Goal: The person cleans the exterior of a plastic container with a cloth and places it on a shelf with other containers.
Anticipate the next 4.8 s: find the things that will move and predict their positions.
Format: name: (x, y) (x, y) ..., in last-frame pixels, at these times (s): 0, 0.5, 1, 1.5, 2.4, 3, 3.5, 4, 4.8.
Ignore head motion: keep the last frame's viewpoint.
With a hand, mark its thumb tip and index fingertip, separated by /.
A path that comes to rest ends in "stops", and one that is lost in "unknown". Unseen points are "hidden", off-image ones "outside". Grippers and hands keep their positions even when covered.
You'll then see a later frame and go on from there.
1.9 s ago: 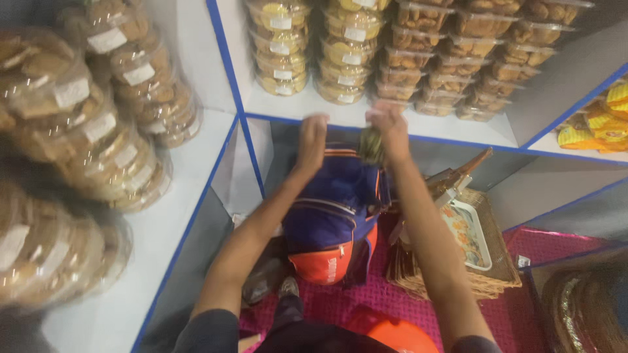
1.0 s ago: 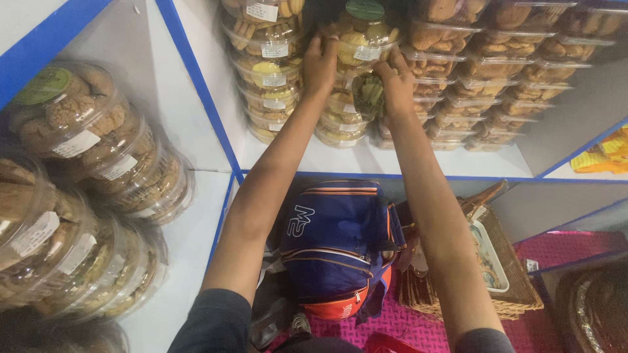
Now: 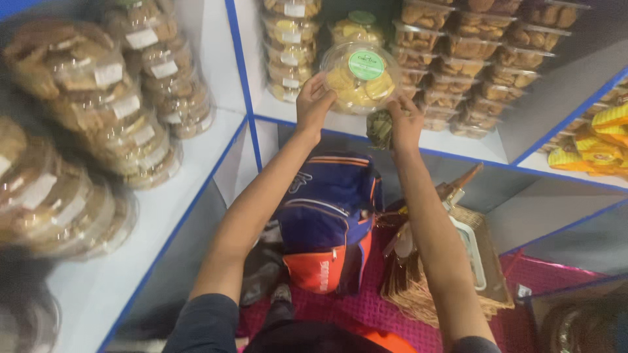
crumpled olive green cloth: (380, 128) (381, 218) (385, 349) outside outside outside outside outside outside
round clear cookie tub with green label: (360, 77) (352, 160) (345, 265) (376, 347) outside outside stops
left hand: (335, 94)/(322, 72) (325, 185)/(312, 160) (316, 294)/(305, 266) outside/(334, 336) outside outside outside outside outside
right hand: (383, 96)/(390, 89) (385, 188)/(392, 175) (380, 317)/(380, 292) outside outside outside outside outside outside

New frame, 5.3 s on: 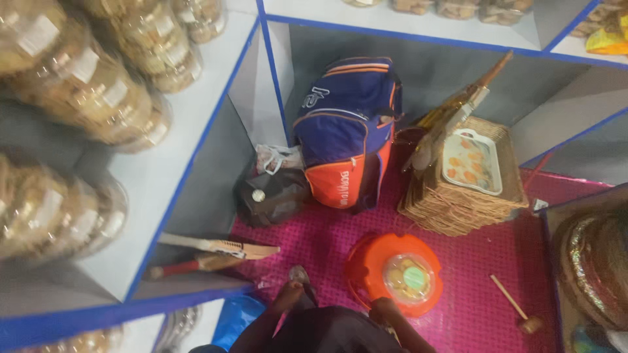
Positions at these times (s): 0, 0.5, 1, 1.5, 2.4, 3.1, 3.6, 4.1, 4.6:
crumpled olive green cloth: (395, 322) (356, 279) (373, 82) outside outside outside outside outside outside
left hand: (305, 286)/(307, 291) (274, 244)/(272, 247) (301, 70)/(302, 71) outside outside outside outside outside outside
right hand: (374, 311)/(374, 317) (336, 265)/(338, 267) (368, 64)/(374, 60) outside outside outside outside outside outside

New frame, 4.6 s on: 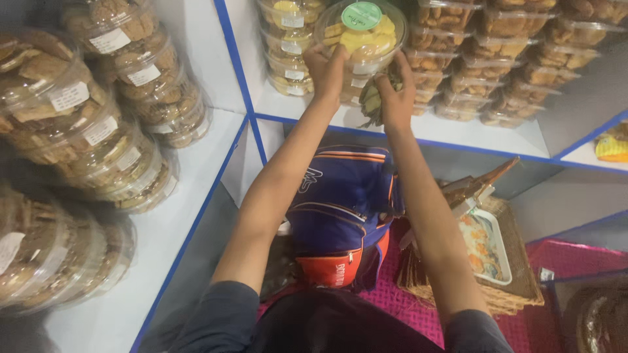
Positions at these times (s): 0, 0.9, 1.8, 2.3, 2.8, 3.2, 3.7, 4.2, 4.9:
crumpled olive green cloth: (373, 100) (349, 263) outside outside outside outside outside outside outside
round clear cookie tub with green label: (360, 33) (329, 214) (411, 332) outside outside outside outside stops
left hand: (343, 51)/(325, 47) (305, 232)/(292, 211) (375, 344)/(362, 315) outside outside outside outside outside outside
right hand: (380, 75)/(395, 49) (349, 242)/(372, 220) outside/(463, 347) outside outside outside outside outside outside

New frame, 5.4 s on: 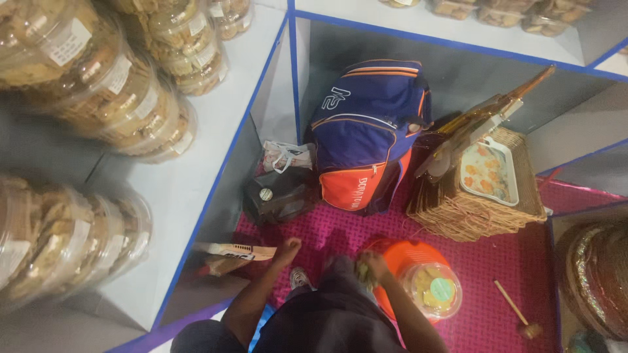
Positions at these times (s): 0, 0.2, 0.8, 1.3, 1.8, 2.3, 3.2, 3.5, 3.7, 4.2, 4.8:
crumpled olive green cloth: (365, 272) (374, 221) (418, 16) outside outside outside (419, 2) (422, 28) (430, 45) (444, 115) (433, 233)
round clear cookie tub with green label: hidden hidden outside outside outside outside outside outside outside (415, 69) (401, 174)
left hand: (308, 239)/(306, 236) (319, 194)/(318, 190) outside outside outside outside outside outside (388, 5)/outside (384, 81)/(368, 68) (367, 182)/(356, 163)
right hand: (357, 254)/(358, 256) (373, 200)/(370, 200) outside outside outside outside outside outside (444, 13)/(451, 1) (452, 87)/(449, 77) (446, 207)/(445, 189)

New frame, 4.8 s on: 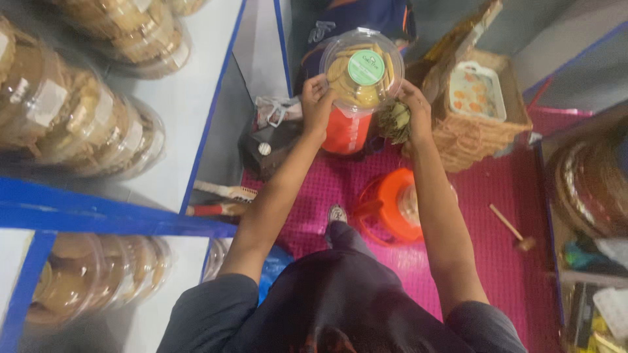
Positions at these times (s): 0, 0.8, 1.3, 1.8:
crumpled olive green cloth: (394, 122) (437, 209) (476, 227) (473, 224)
round clear cookie tub with green label: (362, 72) (404, 162) (437, 185) (437, 193)
left hand: (334, 89)/(323, 74) (375, 174)/(367, 156) (406, 194)/(397, 179) (409, 210)/(401, 196)
right hand: (402, 92)/(401, 78) (438, 186)/(434, 173) (476, 210)/(464, 203) (471, 205)/(466, 207)

